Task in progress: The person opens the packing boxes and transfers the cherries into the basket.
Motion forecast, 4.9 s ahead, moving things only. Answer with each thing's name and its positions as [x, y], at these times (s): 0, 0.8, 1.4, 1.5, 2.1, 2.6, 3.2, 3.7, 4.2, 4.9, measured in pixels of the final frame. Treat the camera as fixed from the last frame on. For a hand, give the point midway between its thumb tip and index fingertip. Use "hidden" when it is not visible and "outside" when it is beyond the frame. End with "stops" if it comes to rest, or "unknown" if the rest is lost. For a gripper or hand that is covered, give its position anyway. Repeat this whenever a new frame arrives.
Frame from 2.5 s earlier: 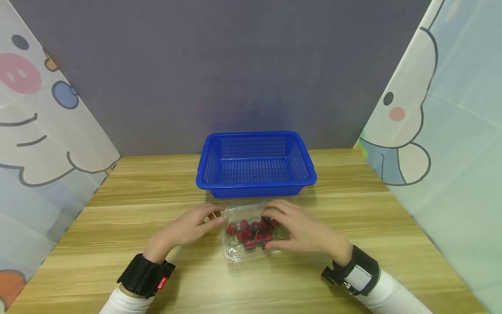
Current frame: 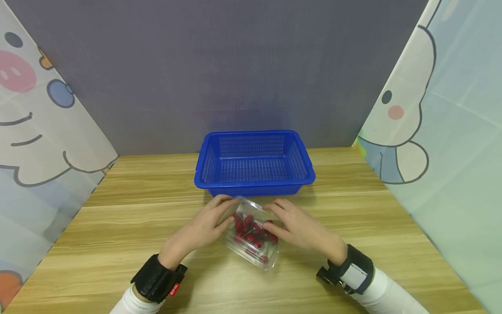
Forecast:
left hand: [235, 213] [244, 219] [248, 225] [248, 225] [252, 225] [265, 235] [269, 245] stops

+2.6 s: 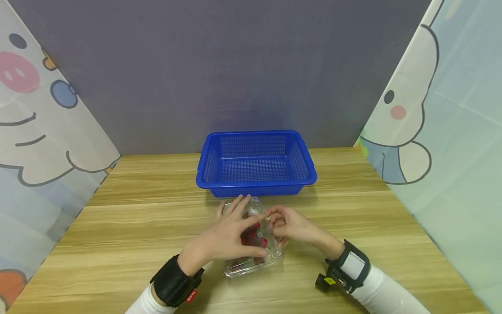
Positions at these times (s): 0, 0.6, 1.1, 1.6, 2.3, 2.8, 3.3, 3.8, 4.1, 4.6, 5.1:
left hand: [267, 236] [270, 245] [271, 246] [271, 246] [270, 246] [270, 247] [270, 248] [270, 249] [272, 250] [272, 252] [274, 255]

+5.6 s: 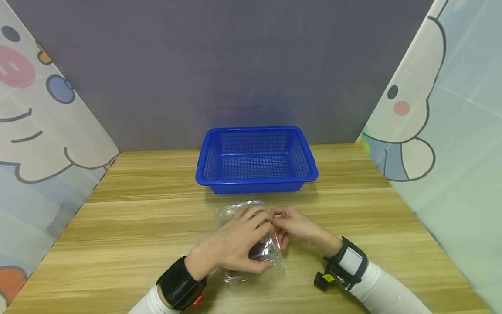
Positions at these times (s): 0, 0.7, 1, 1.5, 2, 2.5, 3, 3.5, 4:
clear plastic clamshell box: [249, 242] [252, 239] [251, 237] [253, 237] [254, 237] [254, 236] [253, 235] [250, 232] [246, 231]
left hand: [272, 255] [267, 250] [267, 248] [266, 242] [257, 230] [243, 219] [226, 209] [211, 201] [195, 203]
right hand: [267, 229] [267, 232] [270, 231] [272, 227] [275, 223] [276, 218] [277, 216] [281, 214] [283, 212]

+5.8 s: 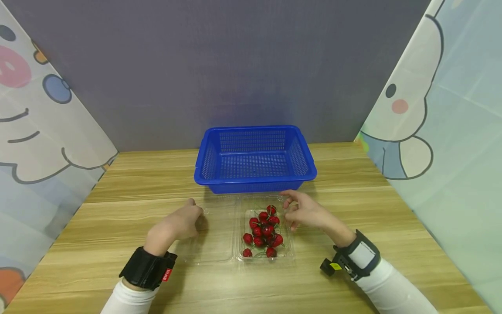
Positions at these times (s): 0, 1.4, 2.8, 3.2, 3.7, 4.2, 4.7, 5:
small bunch of red cherries: [273, 236] [273, 236] [272, 235] [271, 233] [271, 227] [271, 214] [275, 190] [282, 179]
left hand: [192, 235] [210, 217] [246, 222] [247, 223] [246, 225] [245, 232] [252, 241] [253, 244]
right hand: [283, 209] [268, 228] [272, 247] [273, 242] [272, 235] [275, 219] [280, 195] [286, 182]

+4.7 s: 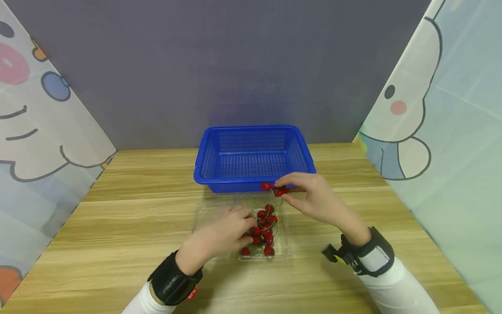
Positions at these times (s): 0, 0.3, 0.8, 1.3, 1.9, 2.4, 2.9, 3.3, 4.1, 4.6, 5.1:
small bunch of red cherries: [275, 189] [282, 178] [292, 164] [294, 158] [297, 157] [295, 164] [282, 174] stops
left hand: [252, 240] [253, 243] [252, 247] [253, 254] [254, 255] [256, 252] [258, 253] [257, 253] [258, 253] [263, 248] [261, 245]
right hand: [280, 195] [286, 182] [295, 166] [296, 159] [298, 158] [298, 164] [297, 164] [296, 164] [295, 168] stops

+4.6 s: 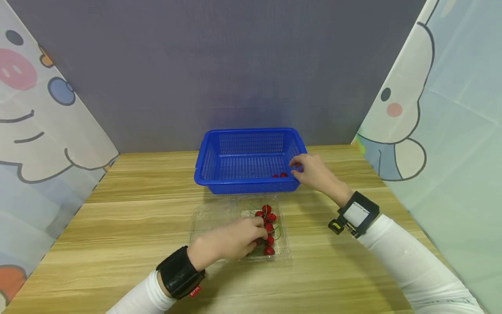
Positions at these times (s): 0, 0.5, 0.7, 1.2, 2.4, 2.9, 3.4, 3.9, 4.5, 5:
small bunch of red cherries: [259, 239] [258, 238] [258, 236] [257, 231] [247, 204] [244, 194] [239, 183] [233, 176] [226, 168] [224, 165]
left hand: [261, 247] [259, 244] [260, 242] [258, 237] [247, 204] [243, 192] [236, 180] [230, 171] [222, 164] [220, 160]
right hand: [292, 171] [292, 171] [292, 169] [289, 168] [270, 196] [262, 215] [257, 224] stops

